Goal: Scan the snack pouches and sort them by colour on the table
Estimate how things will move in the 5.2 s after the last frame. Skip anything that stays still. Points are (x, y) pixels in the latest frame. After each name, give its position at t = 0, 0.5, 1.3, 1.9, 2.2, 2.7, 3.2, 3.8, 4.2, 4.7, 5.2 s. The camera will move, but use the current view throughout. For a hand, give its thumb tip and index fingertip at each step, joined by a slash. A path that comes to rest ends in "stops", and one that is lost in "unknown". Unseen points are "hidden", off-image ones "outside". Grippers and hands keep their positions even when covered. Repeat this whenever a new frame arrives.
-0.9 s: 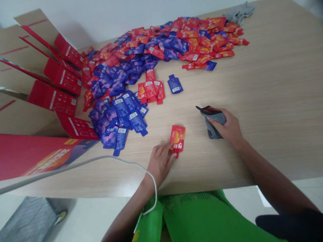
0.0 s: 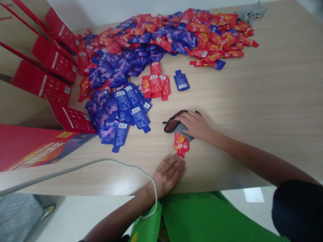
grey and black cloth mitt: (180, 125) (178, 143) (179, 140) (178, 148) (180, 119) (179, 141) (179, 138) (193, 109) (217, 124) stops
red snack pouch: (182, 142) (183, 141) (182, 142) (184, 138) (182, 140) (183, 141) (181, 151) (182, 139) (184, 138) (183, 130) (167, 100)
left hand: (182, 172)/(187, 164) (181, 171)/(186, 164) (182, 169)/(186, 165) (182, 168)/(186, 165) (182, 168)/(186, 165) (182, 168)/(186, 165) (182, 168)/(186, 166) (183, 167)/(187, 163) (194, 152)/(184, 134) (179, 138)/(181, 125) (163, 103)/(158, 97)
right hand: (181, 128)/(175, 120) (179, 148)/(172, 141) (178, 147)/(173, 139) (179, 151)/(172, 143) (182, 122)/(176, 114) (178, 149)/(173, 140) (182, 141)/(175, 130) (192, 111)/(190, 99) (212, 121)/(213, 112) (215, 120)/(215, 111) (215, 120)/(215, 112)

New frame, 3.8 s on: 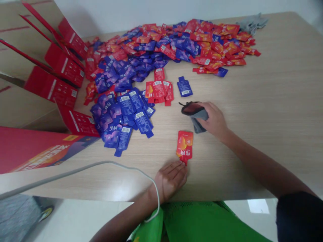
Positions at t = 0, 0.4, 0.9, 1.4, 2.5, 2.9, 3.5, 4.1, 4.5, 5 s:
grey and black cloth mitt: (196, 115) (219, 131) (221, 131) (221, 131) (216, 135) (214, 135) (217, 133) (245, 122) (238, 125) (192, 157)
red snack pouch: (185, 145) (186, 144) (186, 136) (171, 106) (155, 87) stops
red snack pouch: (204, 71) (204, 71) (204, 71) (204, 71) (204, 71) (202, 69) (209, 68) (204, 143) (196, 153) (194, 151)
left hand: (185, 174)/(190, 170) (197, 159)/(187, 140) (181, 144)/(184, 131) (167, 109)/(161, 103) (205, 87)/(202, 86) (206, 74)/(204, 67) (209, 73)/(208, 76) (204, 149)/(202, 135) (195, 178)/(198, 162) (194, 188)/(201, 180)
right hand: (194, 117)/(193, 106) (214, 128)/(216, 119) (218, 127)/(218, 118) (217, 127)/(218, 118) (211, 132)/(209, 123) (210, 133)/(207, 124) (214, 131)/(210, 123) (241, 117)/(241, 109) (233, 121)/(235, 112) (191, 164)/(184, 155)

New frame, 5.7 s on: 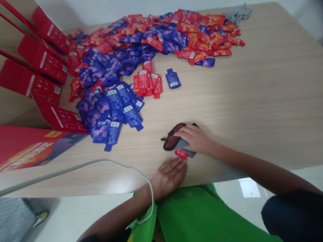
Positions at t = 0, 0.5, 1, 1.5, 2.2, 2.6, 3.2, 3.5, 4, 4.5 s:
grey and black cloth mitt: (180, 139) (178, 150) (180, 135) (182, 115) (181, 113) (179, 142) (210, 116) (211, 115) (211, 115) (208, 117)
red snack pouch: (182, 149) (183, 140) (181, 149) (182, 143) (182, 142) (181, 149) (183, 142) (185, 142) (185, 137) (183, 140)
left hand: (184, 175)/(189, 168) (183, 173)/(188, 168) (183, 173)/(188, 168) (183, 173)/(189, 166) (183, 172)/(188, 166) (183, 172)/(188, 168) (192, 161)/(185, 146) (193, 154)/(182, 136) (177, 147)/(176, 134) (178, 173)/(182, 163)
right hand: (179, 146)/(174, 137) (180, 152)/(174, 144) (182, 140)/(177, 130) (183, 120)/(178, 111) (183, 118)/(179, 108) (178, 147)/(174, 138) (207, 113)/(209, 103) (208, 112)/(211, 103) (208, 112)/(210, 103) (204, 117)/(206, 105)

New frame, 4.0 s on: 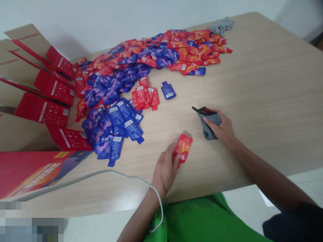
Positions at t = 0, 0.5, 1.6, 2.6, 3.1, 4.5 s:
grey and black cloth mitt: (208, 122) (205, 124) (179, 146) (181, 119) (209, 118) (206, 120)
red snack pouch: (183, 147) (183, 149) (181, 157) (180, 150) (181, 151) (138, 97)
left hand: (178, 157)/(176, 144) (182, 184)/(184, 174) (183, 183)/(187, 175) (181, 183)/(186, 175) (194, 167)/(181, 147) (139, 102)/(137, 93)
right hand: (205, 119)/(206, 110) (201, 124)/(202, 113) (178, 154)/(172, 144) (182, 123)/(177, 114) (206, 115)/(208, 107) (202, 116)/(203, 108)

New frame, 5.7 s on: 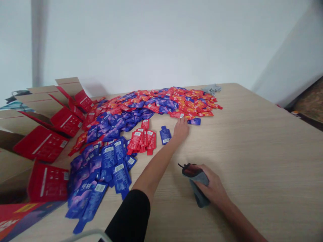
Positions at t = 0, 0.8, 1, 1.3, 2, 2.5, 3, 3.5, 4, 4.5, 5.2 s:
grey and black cloth mitt: (198, 182) (195, 181) (195, 182) (200, 179) (206, 173) (208, 175) (174, 220) outside outside (173, 214) (172, 218)
red snack pouch: (178, 115) (179, 114) (178, 115) (185, 119) (171, 241) outside outside (175, 240) (175, 241) outside outside
left hand: (189, 126)/(187, 120) (186, 120)/(184, 116) (185, 120)/(184, 118) (187, 117)/(187, 119) (176, 229)/(170, 200) outside outside outside outside outside outside
right hand: (194, 179)/(191, 169) (192, 179)/(189, 168) (192, 179)/(189, 168) (196, 175)/(194, 164) (202, 169)/(204, 159) (203, 174)/(205, 162) (174, 234)/(167, 215) outside outside (171, 225)/(166, 207) (173, 230)/(165, 213)

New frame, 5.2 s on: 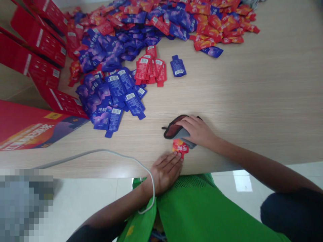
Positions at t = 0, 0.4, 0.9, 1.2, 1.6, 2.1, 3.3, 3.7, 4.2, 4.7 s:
grey and black cloth mitt: (180, 130) (185, 119) (183, 151) (179, 130) (180, 139) (216, 99) (225, 122) (224, 122) (209, 119) (176, 132)
red snack pouch: (181, 142) (181, 139) (182, 138) (180, 142) (179, 145) (183, 138) (178, 137) (176, 139) (175, 142) (170, 148)
left hand: (180, 169)/(185, 161) (180, 168)/(184, 161) (180, 168)/(183, 164) (180, 169)/(185, 161) (180, 168)/(185, 162) (182, 154)/(182, 149) (185, 159)/(192, 158) (182, 157)/(178, 140) (170, 163)/(174, 156) (168, 167)/(174, 160)
right hand: (180, 136)/(175, 127) (185, 123)/(181, 109) (185, 153)/(178, 142) (179, 134)/(175, 123) (182, 144)/(176, 133) (213, 99)/(217, 87) (223, 121)/(227, 111) (222, 121)/(227, 111) (209, 122)/(209, 109) (177, 136)/(173, 125)

